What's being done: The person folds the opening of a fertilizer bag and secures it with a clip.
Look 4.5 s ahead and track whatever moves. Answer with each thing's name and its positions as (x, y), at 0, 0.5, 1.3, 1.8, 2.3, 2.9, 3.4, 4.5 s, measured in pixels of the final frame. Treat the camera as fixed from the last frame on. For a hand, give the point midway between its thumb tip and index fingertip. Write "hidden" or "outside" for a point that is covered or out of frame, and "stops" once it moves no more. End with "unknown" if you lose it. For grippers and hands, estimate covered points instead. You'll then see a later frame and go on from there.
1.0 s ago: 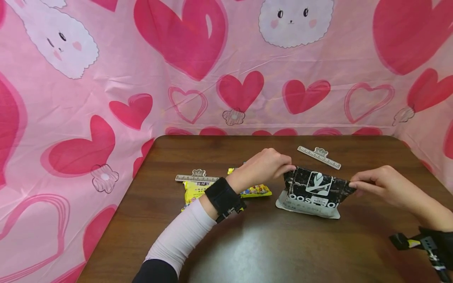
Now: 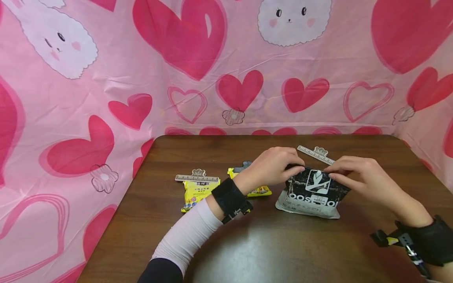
left hand: (303, 171) (313, 176) (313, 178) (310, 178) (311, 178) (308, 177) (305, 177) (299, 175)
right hand: (328, 177) (319, 176) (318, 179) (327, 180) (327, 180) (331, 182) (336, 184) (351, 188)

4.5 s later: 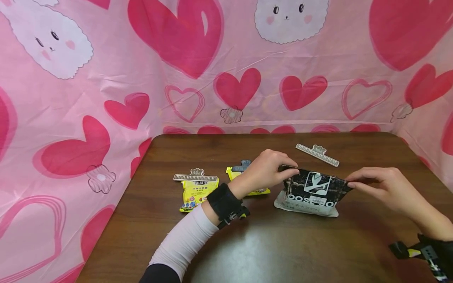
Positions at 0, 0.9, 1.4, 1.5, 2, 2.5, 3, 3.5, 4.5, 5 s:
white piano-key clip: (318, 154) (318, 154) (318, 154) (318, 154) (318, 154) (318, 154) (316, 154) (317, 154) (327, 152) (329, 149)
right hand: (349, 186) (349, 186) (348, 175) (347, 170) (332, 154) (322, 149) (318, 152) (319, 151) (327, 146) (330, 146)

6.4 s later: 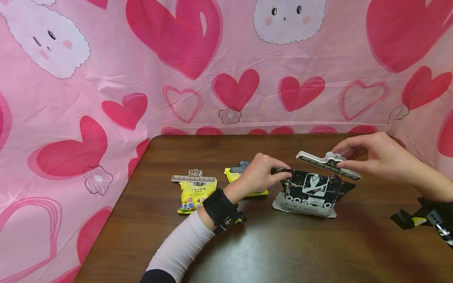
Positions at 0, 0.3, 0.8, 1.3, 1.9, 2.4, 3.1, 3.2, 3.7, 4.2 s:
white piano-key clip: (328, 165) (327, 169) (326, 174) (323, 176) (320, 178) stops
right hand: (335, 163) (334, 167) (331, 171) (326, 172) (322, 174) (321, 175) (321, 174) (322, 175) (331, 180) (340, 191)

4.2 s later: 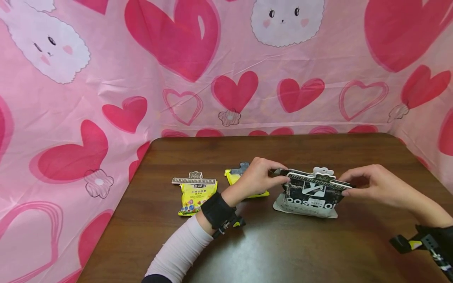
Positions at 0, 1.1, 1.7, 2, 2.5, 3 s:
black and white fertilizer bag: (311, 197) (322, 188) (321, 184) (319, 183) stops
white piano-key clip: (320, 180) (327, 164) (320, 159) (315, 158) (311, 160) (309, 161)
left hand: (288, 178) (298, 166) (290, 158) (287, 160) (283, 166) (280, 168)
right hand: (340, 192) (344, 170) (336, 164) (331, 164) (329, 164) (327, 165)

